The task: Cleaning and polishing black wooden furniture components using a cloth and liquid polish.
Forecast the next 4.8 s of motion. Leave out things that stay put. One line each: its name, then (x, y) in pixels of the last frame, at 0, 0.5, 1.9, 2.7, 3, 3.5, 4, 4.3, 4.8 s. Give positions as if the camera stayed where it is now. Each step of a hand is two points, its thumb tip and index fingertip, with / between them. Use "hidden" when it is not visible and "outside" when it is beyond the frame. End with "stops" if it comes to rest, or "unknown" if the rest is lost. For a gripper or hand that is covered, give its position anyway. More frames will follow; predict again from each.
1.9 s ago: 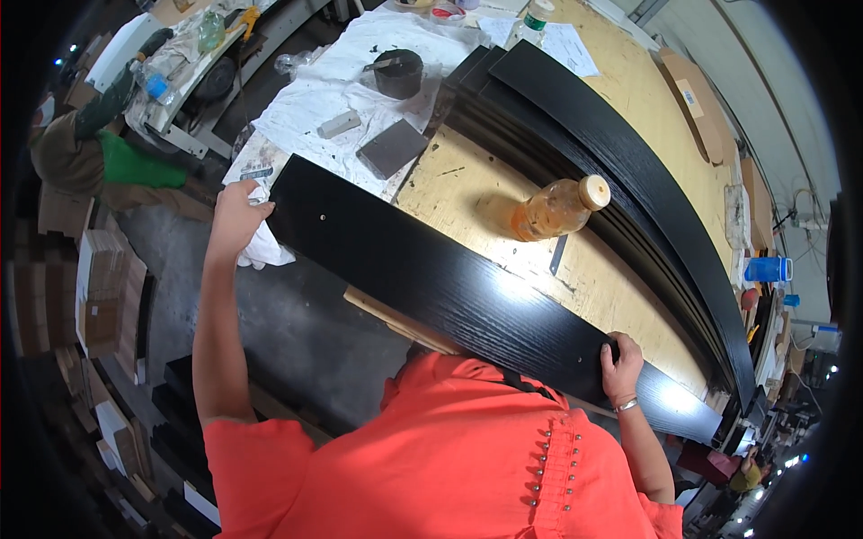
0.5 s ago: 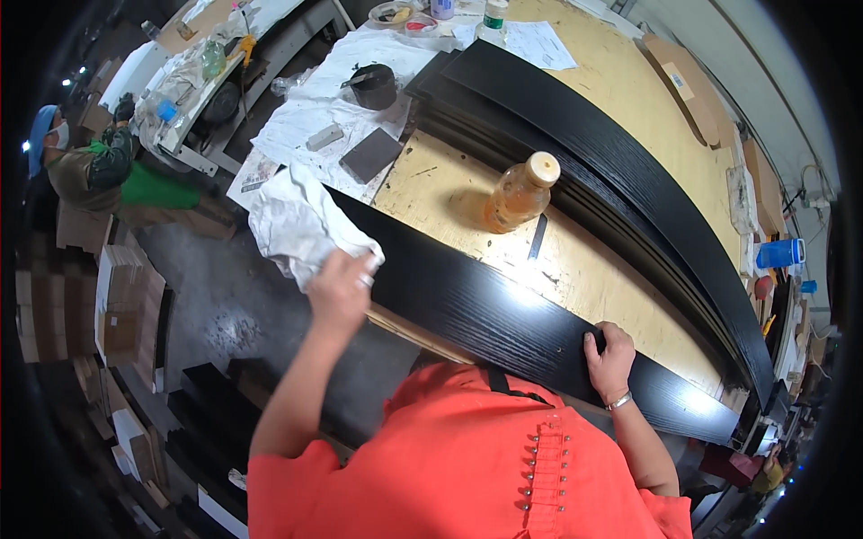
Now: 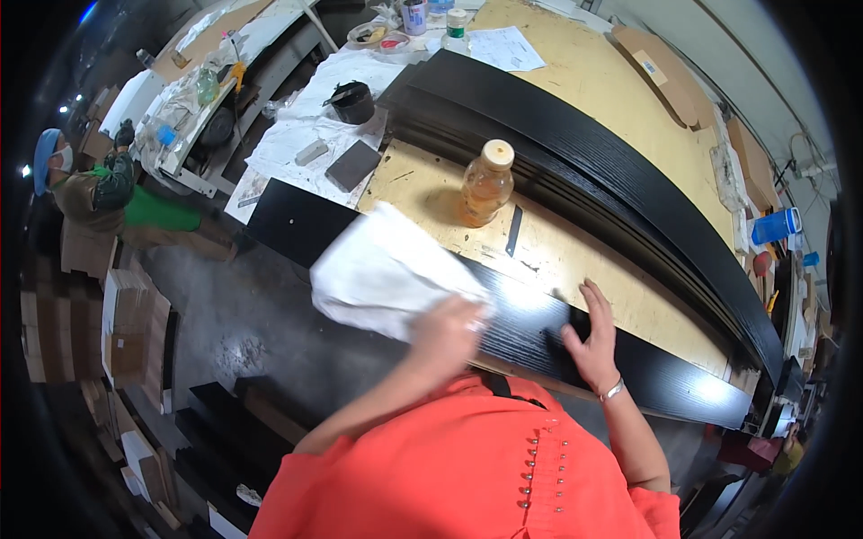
white cloth: (391, 276) (543, 335) (451, 284) (525, 342) (528, 342) (528, 342) (541, 346) (546, 347) (552, 348)
thin dark scraper blade: (514, 230) (514, 230) (514, 230) hidden hidden hidden (267, 208) (275, 209) (268, 210)
left hand: (477, 312)/(476, 308) (523, 310)/(525, 291) (446, 285)/(438, 266) (518, 234)/(517, 234) (513, 232)/(515, 225) (526, 255)/(533, 243) (268, 223)/(272, 214) (273, 227)/(277, 216) (263, 213)/(265, 205)
right hand: (563, 328)/(580, 295) (594, 342)/(597, 330) (511, 311)/(523, 269) (557, 349)/(557, 337) (552, 347)/(553, 336) (558, 350)/(558, 337) (571, 354)/(569, 337) (575, 353)/(574, 337) (578, 354)/(577, 338)

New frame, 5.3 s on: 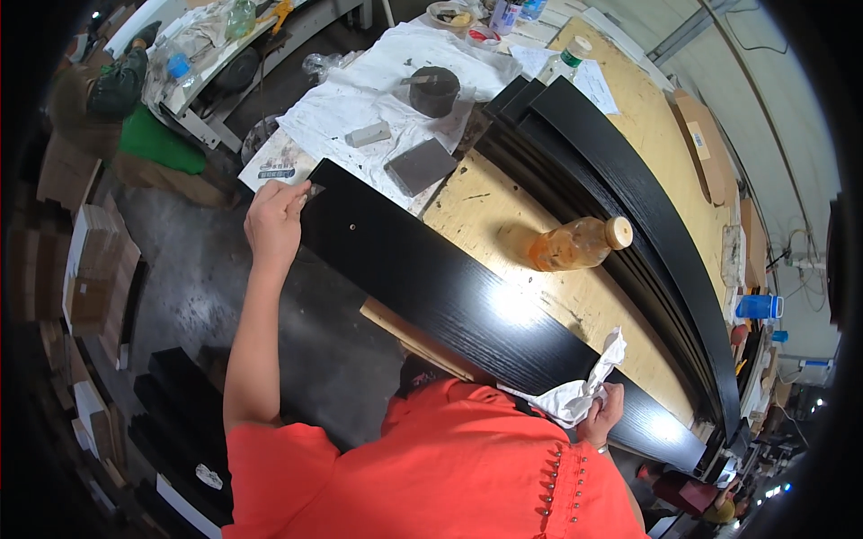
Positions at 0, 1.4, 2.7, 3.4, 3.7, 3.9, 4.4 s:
white cloth: (577, 393) (569, 394) (489, 326) (498, 350) (497, 344) (497, 344) (462, 334)
plastic bottle of amber polish: (577, 244) (577, 244) (582, 242) (587, 299) (610, 287) (606, 284) (555, 268)
thin dark scraper blade: (313, 191) (307, 203) (475, 244) stops
left hand: (299, 201)/(304, 186) (292, 212)/(295, 198) (484, 328)/(492, 311) (490, 335)/(491, 270) (489, 321)/(498, 277) (491, 319)/(498, 276) (449, 316)/(457, 271)
right hand: (598, 401)/(601, 388) (596, 399)/(599, 385) (564, 261)/(588, 230) (576, 297)/(570, 271) (597, 284)/(591, 263) (595, 281)/(589, 264) (548, 285)/(561, 243)

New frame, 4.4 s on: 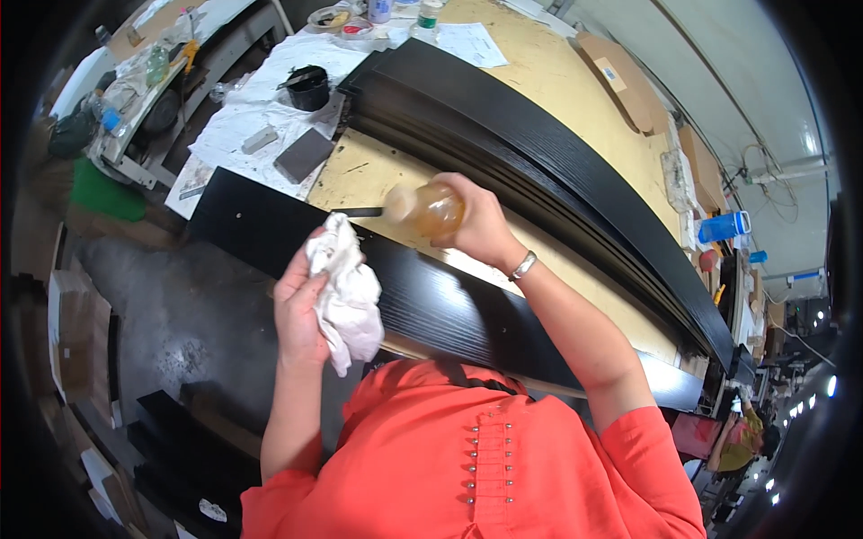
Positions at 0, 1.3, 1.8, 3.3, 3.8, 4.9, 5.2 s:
white cloth: (347, 292) (184, 259) (362, 288) (481, 334) (617, 371) (607, 377) (433, 343)
plastic bottle of amber polish: (431, 210) (443, 182) stops
left hand: (328, 275)/(330, 232) (168, 231)/(166, 214) (408, 331)/(422, 315) (484, 336)/(514, 313) (641, 347)/(649, 329) (616, 397)/(635, 377) (434, 306)/(437, 278)
right hand: (438, 232)/(439, 187) (462, 287)/(472, 282) (474, 275)/(475, 262) (555, 348)/(582, 322) (650, 371)/(665, 359) (662, 376)/(672, 364) (664, 373)/(671, 362)

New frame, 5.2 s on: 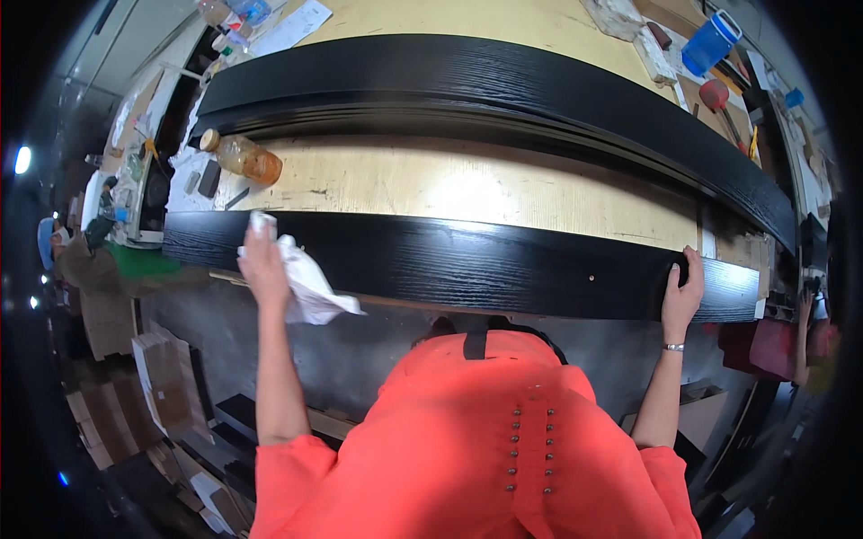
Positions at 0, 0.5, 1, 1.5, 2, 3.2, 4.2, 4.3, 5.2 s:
white cloth: (299, 276) (324, 276) (326, 271) (328, 269) (323, 259) (307, 266) (361, 289) (380, 291) (269, 285)
long black wooden plank: (452, 264) (452, 264) (452, 264) (452, 264) (452, 264) (452, 264) (446, 224) (435, 229) (423, 181)
left hand: (286, 246)/(283, 223) (347, 255)/(320, 221) (361, 261)/(336, 217) (357, 261)/(336, 216) (385, 224)/(364, 199) (338, 235)/(345, 215) (425, 267)/(427, 243) (466, 274)/(469, 244) (310, 249)/(308, 242)

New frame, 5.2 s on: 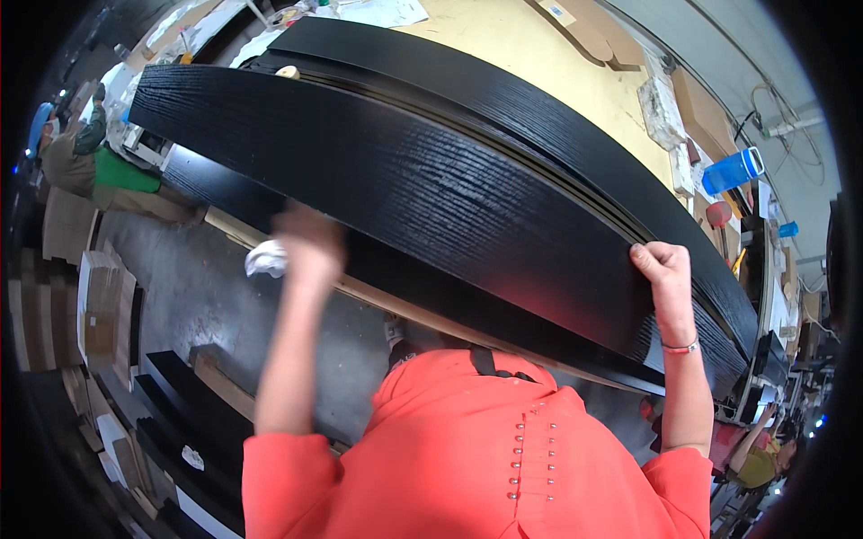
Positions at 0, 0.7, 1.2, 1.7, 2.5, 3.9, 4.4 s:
white cloth: (267, 257) (589, 404) (644, 437) (609, 392) (513, 287) (188, 152) (230, 155)
long black wooden plank: (452, 205) (555, 235) (558, 250) (510, 275) (452, 272) (329, 239) (312, 227)
left hand: (324, 234)/(324, 226) (577, 375)/(600, 369) (632, 428)/(643, 428) (387, 278)/(387, 261) (495, 313)/(505, 289) (189, 165)/(189, 146) (210, 177)/(214, 155)
right hand: (628, 245)/(640, 275) (650, 214)/(655, 231) (648, 229)/(655, 251) (621, 267)/(629, 289) (573, 291)/(587, 310) (356, 295)/(366, 230) (356, 306)/(369, 244)

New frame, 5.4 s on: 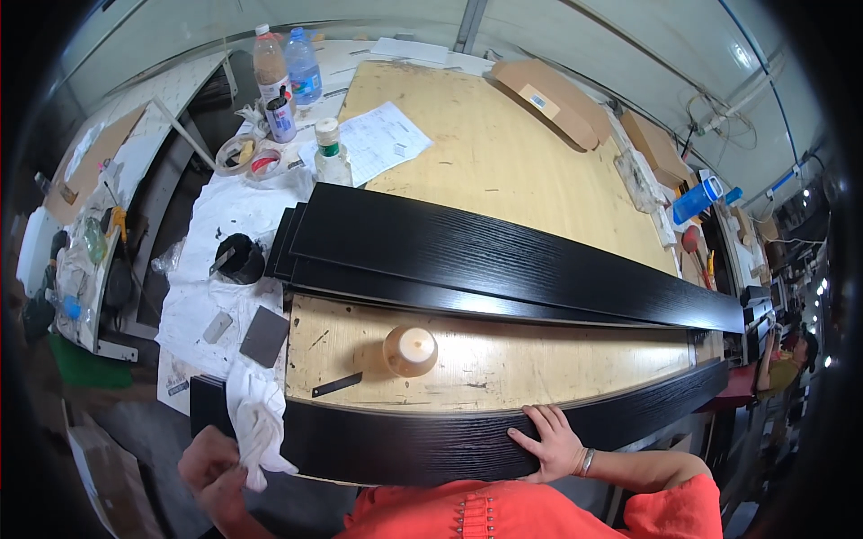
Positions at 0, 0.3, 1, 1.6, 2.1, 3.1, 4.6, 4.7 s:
white cloth: (258, 420) (275, 419) (350, 479) (305, 473) (331, 467) (352, 466) (355, 449) (354, 452)
plastic bottle of amber polish: (410, 350) (410, 350) (410, 350) (410, 350) (410, 350) (410, 350) (412, 396) (412, 395)
left hand: (243, 481)/(233, 467) (246, 446)/(245, 445) (303, 483)/(309, 474) (235, 468)/(246, 462) (229, 447)/(229, 447) (344, 487)/(334, 473) (334, 451)/(330, 406) (332, 453)/(328, 409)
right hand: (517, 480)/(509, 433) (518, 480)/(510, 432) (413, 486)/(397, 435) (347, 495)/(333, 482) (378, 465)/(370, 467) (425, 401)/(425, 394) (431, 392)/(404, 373) (431, 394)/(406, 372)

